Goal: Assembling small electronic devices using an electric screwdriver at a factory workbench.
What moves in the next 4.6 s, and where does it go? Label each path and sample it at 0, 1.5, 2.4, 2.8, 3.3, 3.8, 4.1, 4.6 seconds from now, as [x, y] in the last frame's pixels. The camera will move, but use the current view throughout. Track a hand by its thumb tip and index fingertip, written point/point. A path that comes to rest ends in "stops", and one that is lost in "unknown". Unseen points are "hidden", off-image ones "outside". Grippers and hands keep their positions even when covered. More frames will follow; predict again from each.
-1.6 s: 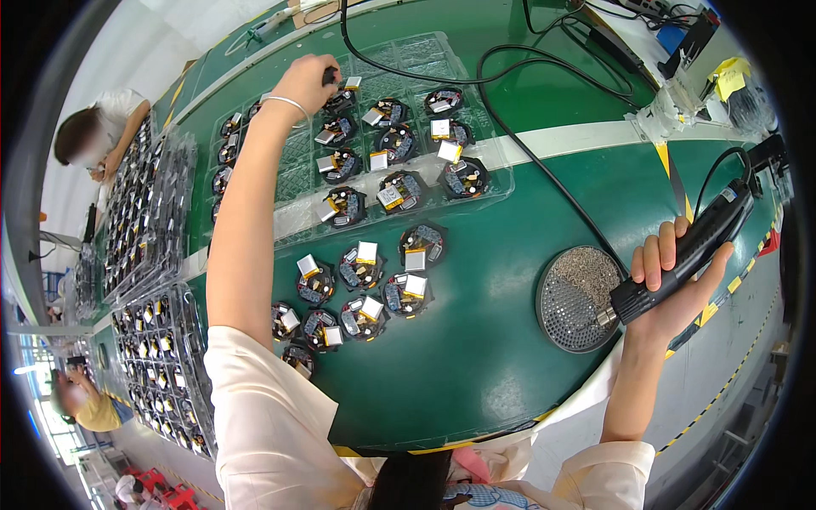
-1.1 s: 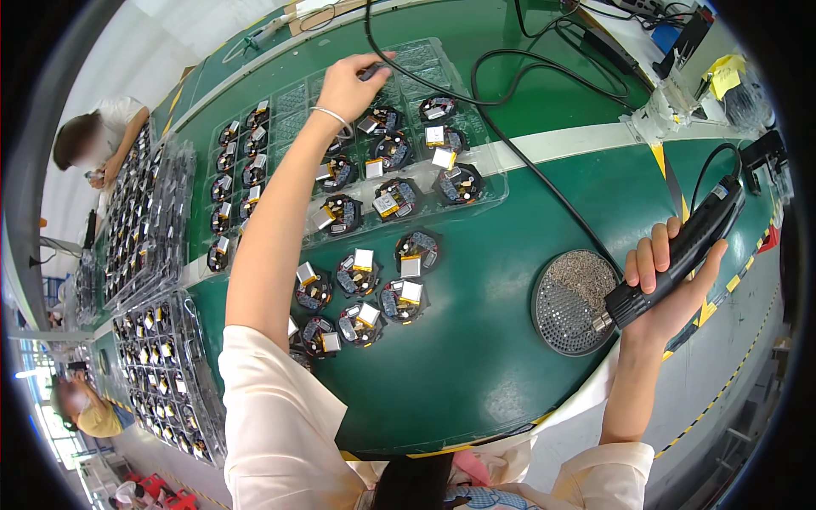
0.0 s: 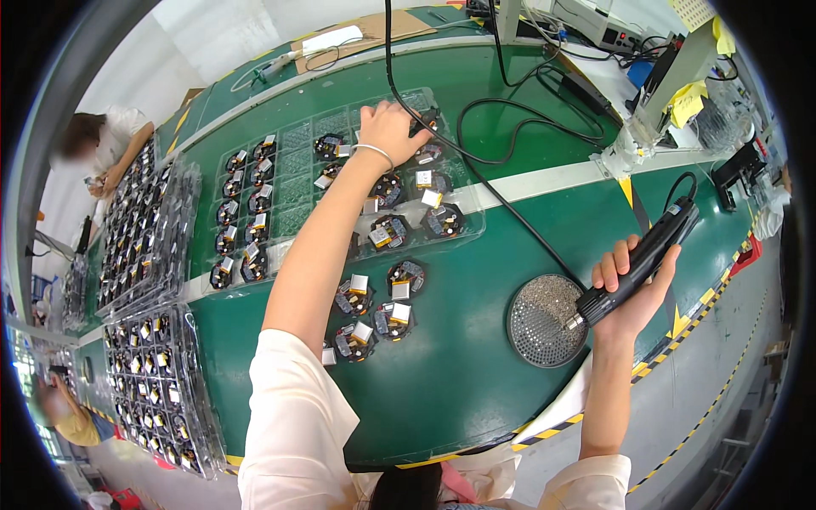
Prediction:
black electric screwdriver: [637, 264] [625, 257] [620, 260] [616, 262] [617, 262] stops
round black device with battery: [265, 148] [265, 148] [265, 148] [265, 148] [265, 148] [269, 143] [273, 139] [465, 304]
round black device with battery: [258, 229] [258, 229] [246, 193] hidden hidden hidden hidden hidden
round black device with battery: [254, 263] [262, 251] [243, 189] hidden hidden hidden hidden hidden
left hand: [426, 134]/[416, 122] [270, 267]/[260, 239] [251, 205]/[242, 181] [268, 204]/[264, 179] [271, 173]/[270, 149] [273, 153]/[271, 133] [278, 152]/[273, 132] [456, 329]/[469, 328]
right hand: [679, 248]/[635, 246] [657, 229]/[623, 236] [654, 229]/[618, 237] [649, 231]/[614, 240] [650, 233]/[616, 242] [653, 237]/[618, 244] [657, 235]/[623, 243] [658, 229]/[624, 238]

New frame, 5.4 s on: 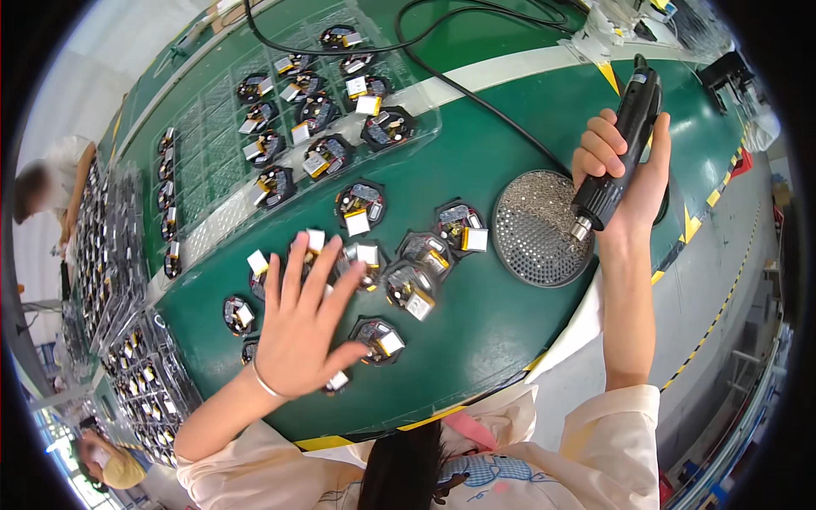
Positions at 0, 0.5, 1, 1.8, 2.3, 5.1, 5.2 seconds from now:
black electric screwdriver: [618, 150] [669, 133] [646, 239] [580, 247] [620, 276] [575, 270] [583, 260]
round black device with battery: [459, 226] [478, 228] [486, 275] [481, 278] [476, 275] [467, 264] [470, 271]
left hand: [371, 348]/[356, 267] [480, 278]/[479, 230] [465, 311]/[473, 285] [460, 315]/[479, 276] [462, 314]/[480, 275] [460, 314]/[481, 272] [457, 308]/[477, 277]
right hand: [657, 112]/[614, 120] [760, 155]/[649, 81] [715, 364]/[673, 162] [609, 396]/[585, 192] [692, 363]/[672, 223] [603, 409]/[590, 239] [595, 394]/[591, 224]

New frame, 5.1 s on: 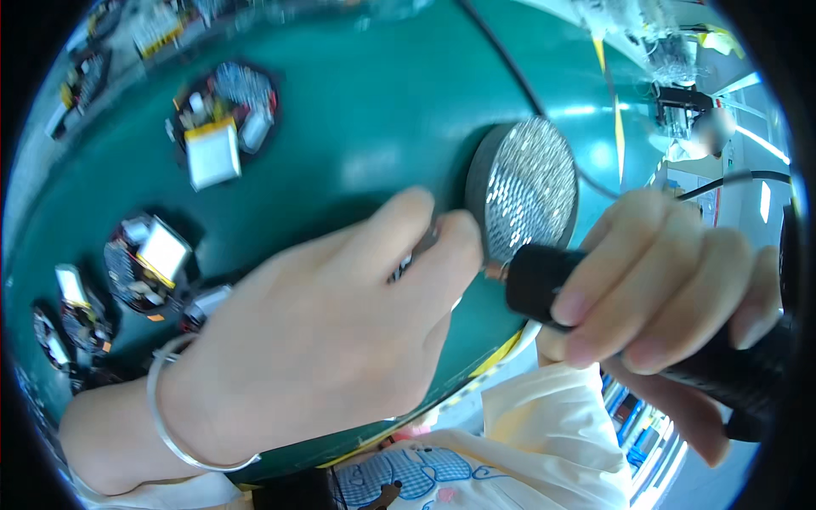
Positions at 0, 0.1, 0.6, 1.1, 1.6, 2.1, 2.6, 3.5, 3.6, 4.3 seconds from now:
black electric screwdriver: [644, 319] [703, 341] [738, 392] hidden hidden hidden hidden hidden hidden [694, 383]
round black device with battery: [418, 252] [425, 266] [430, 290] [426, 298] [441, 326] [507, 378] [507, 378] [420, 278] [421, 279] [434, 266]
left hand: [387, 322]/[427, 260] [382, 312]/[416, 264] [390, 294]/[422, 245] [392, 292]/[421, 241] [402, 306]/[429, 251] unknown
right hand: [664, 482]/[734, 331] [667, 477]/[753, 325] unknown

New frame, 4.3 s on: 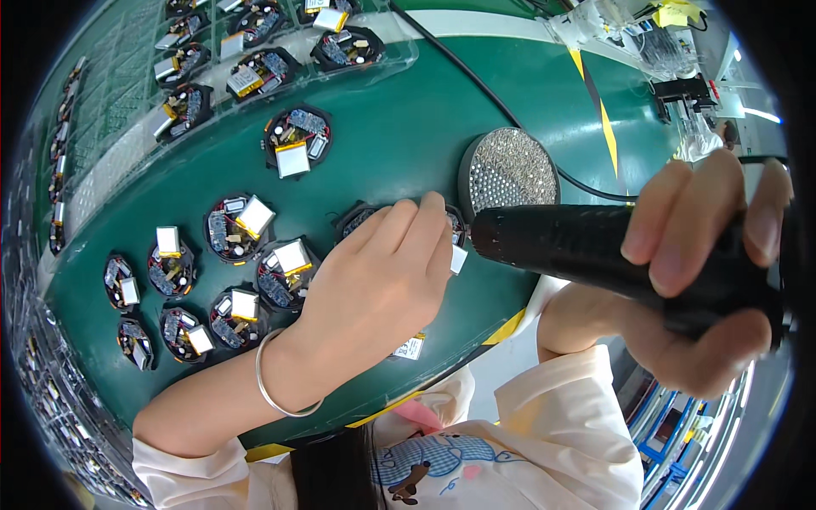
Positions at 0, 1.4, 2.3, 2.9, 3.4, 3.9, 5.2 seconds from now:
black electric screwdriver: [625, 252] [603, 221] [575, 233] [585, 202] [588, 214] [614, 215] [620, 220]
left hand: [425, 274]/[439, 222] [435, 277]/[430, 267] [423, 271]/[453, 203] [426, 274]/[455, 224] [449, 259]/[451, 250] [436, 262]/[443, 250] [442, 267]/[444, 260]
right hand: [744, 375]/[757, 225] [735, 266]/[691, 138] [677, 379]/[685, 213] [715, 245]/[669, 133] [735, 221]/[666, 132] [746, 227]/[697, 160] [749, 236]/[704, 171]

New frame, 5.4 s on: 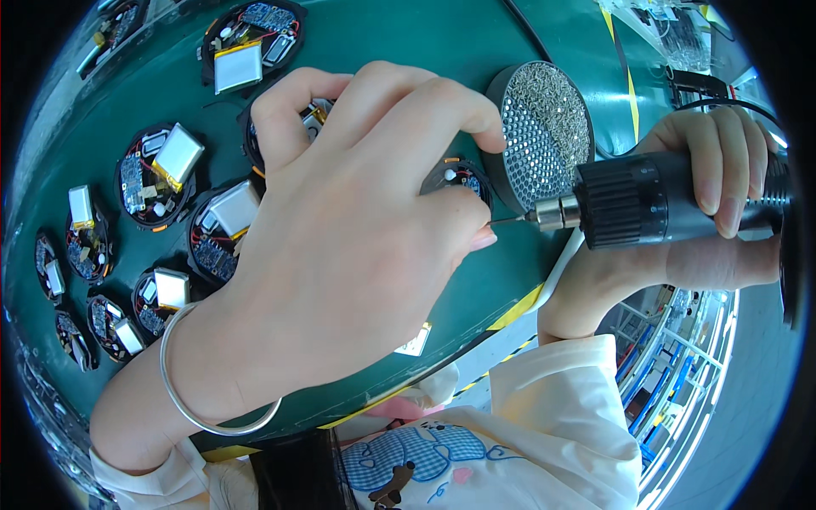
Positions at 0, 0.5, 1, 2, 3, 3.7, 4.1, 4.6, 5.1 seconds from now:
black electric screwdriver: [669, 198] [669, 199] [651, 233] [704, 208] [673, 174] [648, 208] [656, 270] [632, 273] [663, 253]
round black device with battery: [459, 181] hidden hidden [470, 199] [406, 111] stops
round black device with battery: [413, 339] [413, 339] [413, 339] [413, 339] [437, 241] [456, 206] [463, 198] [465, 176] [472, 170]
left hand: [466, 237]/[458, 227] [420, 248]/[495, 145] [399, 222]/[452, 152] [425, 250]/[444, 209] [427, 291]/[430, 267] [422, 246]/[453, 197] [418, 256]/[453, 204] [438, 240]/[452, 193] [447, 267]/[497, 198]

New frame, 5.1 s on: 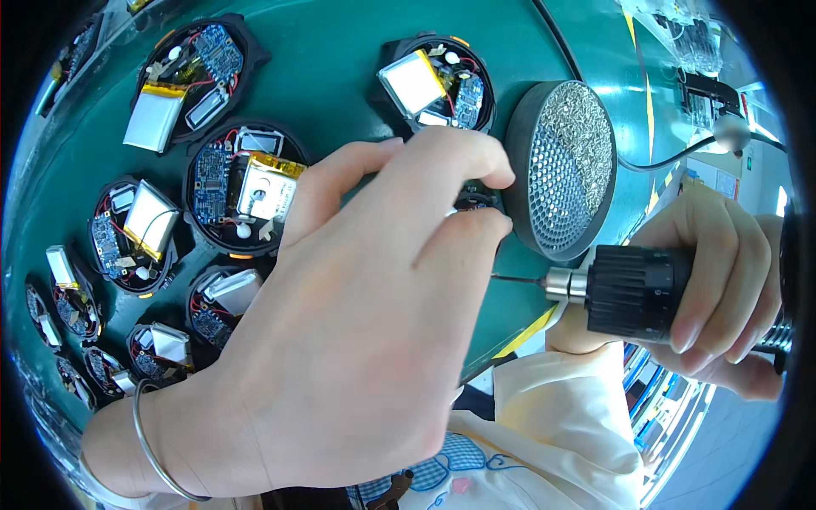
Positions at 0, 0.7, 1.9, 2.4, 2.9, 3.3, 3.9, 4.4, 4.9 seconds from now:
black electric screwdriver: [669, 296] [679, 304] [661, 288] [653, 287] [657, 276] [653, 271] [657, 292] [679, 285] [671, 265]
left hand: [442, 311]/[501, 240] [452, 309]/[474, 287] [450, 275]/[539, 189] [483, 303]/[496, 270] [453, 276]/[486, 243] [426, 282]/[508, 226] [454, 293]/[469, 281] [457, 281]/[484, 266] [465, 298]/[497, 270]

